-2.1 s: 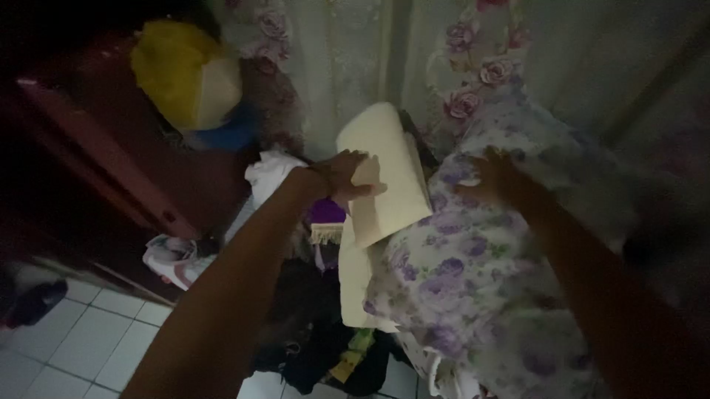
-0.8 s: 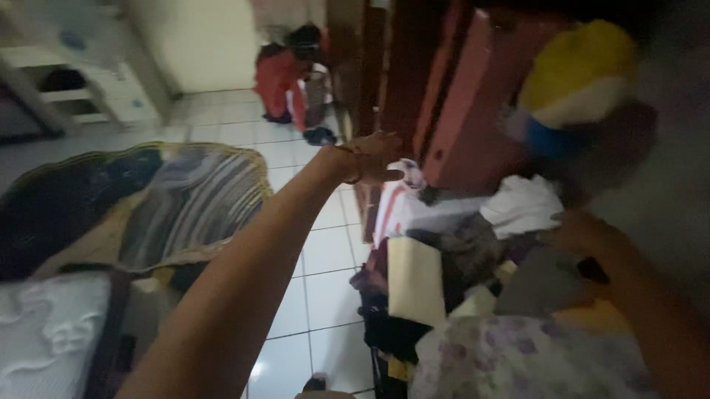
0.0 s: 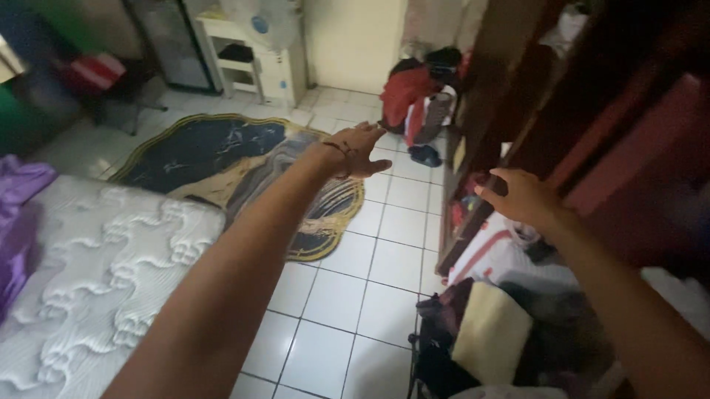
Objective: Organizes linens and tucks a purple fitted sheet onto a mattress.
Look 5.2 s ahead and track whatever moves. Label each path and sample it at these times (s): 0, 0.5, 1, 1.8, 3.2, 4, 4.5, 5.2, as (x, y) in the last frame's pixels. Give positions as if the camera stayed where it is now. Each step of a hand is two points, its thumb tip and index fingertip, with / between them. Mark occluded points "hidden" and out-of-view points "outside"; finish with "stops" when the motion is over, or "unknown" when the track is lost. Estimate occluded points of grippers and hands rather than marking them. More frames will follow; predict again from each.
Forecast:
left hand: (390, 166)/(385, 132) (279, 157)/(270, 128) (154, 163)/(132, 135) outside outside outside outside outside
right hand: (482, 192)/(495, 173) (363, 158)/(381, 137) (238, 145)/(255, 126) (101, 148)/(110, 128) outside outside outside (38, 69)/(39, 53)

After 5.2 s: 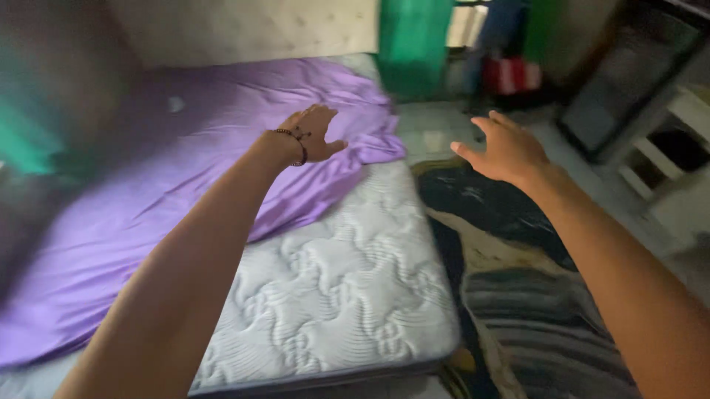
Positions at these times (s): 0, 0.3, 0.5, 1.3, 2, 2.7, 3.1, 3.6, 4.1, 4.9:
left hand: (344, 145)/(332, 113) (468, 143)/(462, 113) (529, 153)/(524, 121) (673, 146)/(679, 118) (670, 112)/(657, 86) (535, 45)/(516, 28) (478, 29)/(457, 14) (428, 18)/(409, 10) (390, 22)/(366, 17) (330, 2)/outside
right hand: (458, 146)/(478, 122) (595, 155)/(619, 138) (662, 165)/(692, 150) outside outside (596, 30)/(601, 20) (533, 10)/outside (462, 4)/outside (411, 5)/outside outside

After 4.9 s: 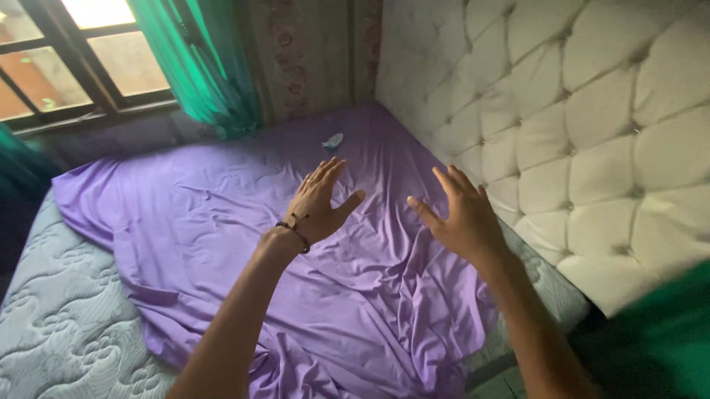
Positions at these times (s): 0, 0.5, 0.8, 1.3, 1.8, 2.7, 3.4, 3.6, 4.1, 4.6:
left hand: (361, 198)/(344, 163) (382, 167)/(356, 143) (394, 153)/(369, 130) (389, 139)/(368, 117) (371, 135)/(354, 118) (341, 145)/(329, 136) (335, 163)/(322, 153) (334, 168)/(321, 159) (334, 175)/(331, 168) (340, 191)/(335, 189)
right hand: (413, 205)/(436, 171) (429, 152)/(436, 125) (438, 139)/(442, 116) (422, 127)/(427, 107) (397, 124)/(401, 108) (350, 139)/(351, 127) (342, 150)/(344, 141) (341, 155)/(344, 145) (336, 153)/(334, 142) (337, 167)/(327, 150)

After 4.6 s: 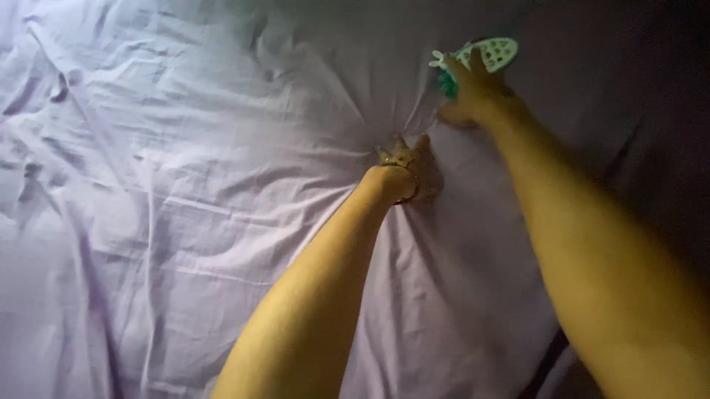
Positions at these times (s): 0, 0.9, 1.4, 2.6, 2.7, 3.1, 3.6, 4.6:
teal and white toy phone: (479, 58) (450, 85) (444, 83) (425, 124) (426, 127) (421, 142) (412, 178) (395, 262)
left hand: (420, 179)/(413, 168) (393, 172)/(396, 156) (416, 172)/(418, 149) (419, 158)/(405, 130) (415, 169)/(405, 135) (383, 164)/(390, 143) (390, 206)/(386, 170) (356, 291)/(359, 270)
right hand: (447, 119)/(450, 56) (414, 116)/(443, 80) (423, 97)/(441, 101) (404, 155)/(426, 148) (406, 158)/(427, 150) (396, 168)/(422, 150) (398, 213)/(438, 163) (375, 290)/(422, 242)

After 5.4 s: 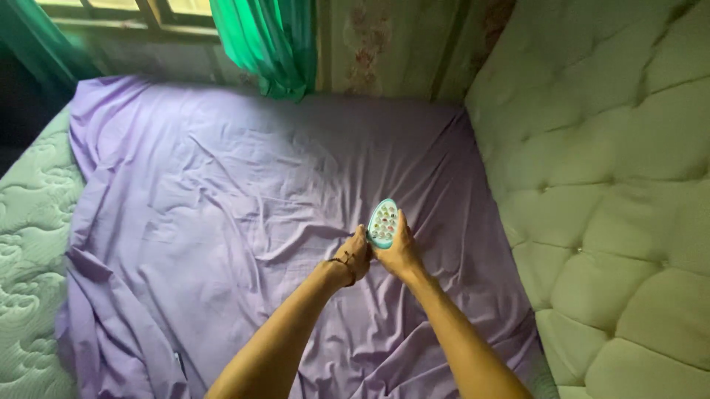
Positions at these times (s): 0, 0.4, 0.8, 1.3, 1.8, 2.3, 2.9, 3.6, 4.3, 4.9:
teal and white toy phone: (384, 224) (394, 224) (401, 240) (422, 283) (355, 345) outside hidden hidden hidden hidden
left hand: (373, 224)/(363, 240) (375, 260)/(370, 240) (377, 275)/(370, 254) (389, 316)/(380, 296) outside/(326, 380) outside unknown
right hand: (371, 247)/(398, 211) (378, 254)/(414, 207) (376, 281)/(421, 215) (396, 335)/(447, 249) outside/(378, 293) outside unknown

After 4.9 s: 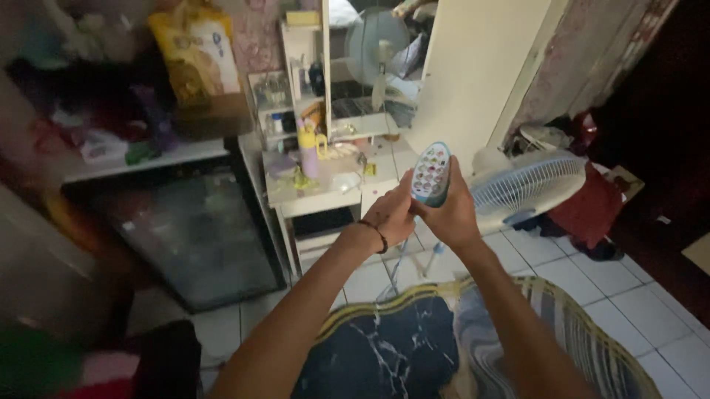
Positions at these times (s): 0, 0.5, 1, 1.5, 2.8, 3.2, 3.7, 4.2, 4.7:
teal and white toy phone: (430, 174) (394, 123) (376, 94) (367, 77) (343, 105) (349, 146) (348, 178) (347, 168) hidden
left hand: (413, 218)/(411, 168) (380, 157)/(379, 117) (367, 136)/(361, 100) (363, 105)/(347, 82) (340, 108)/(343, 106) (355, 150)/(354, 152) (362, 191)/(350, 185) (354, 170)/(349, 167) (377, 128)/(375, 127)
right hand: (397, 199)/(448, 153) (371, 146)/(412, 103) (362, 116)/(387, 78) (361, 92)/(375, 59) (336, 120)/(349, 96) (343, 157)/(354, 139) (347, 190)/(354, 171) (349, 176)/(352, 162) (373, 132)/(378, 121)

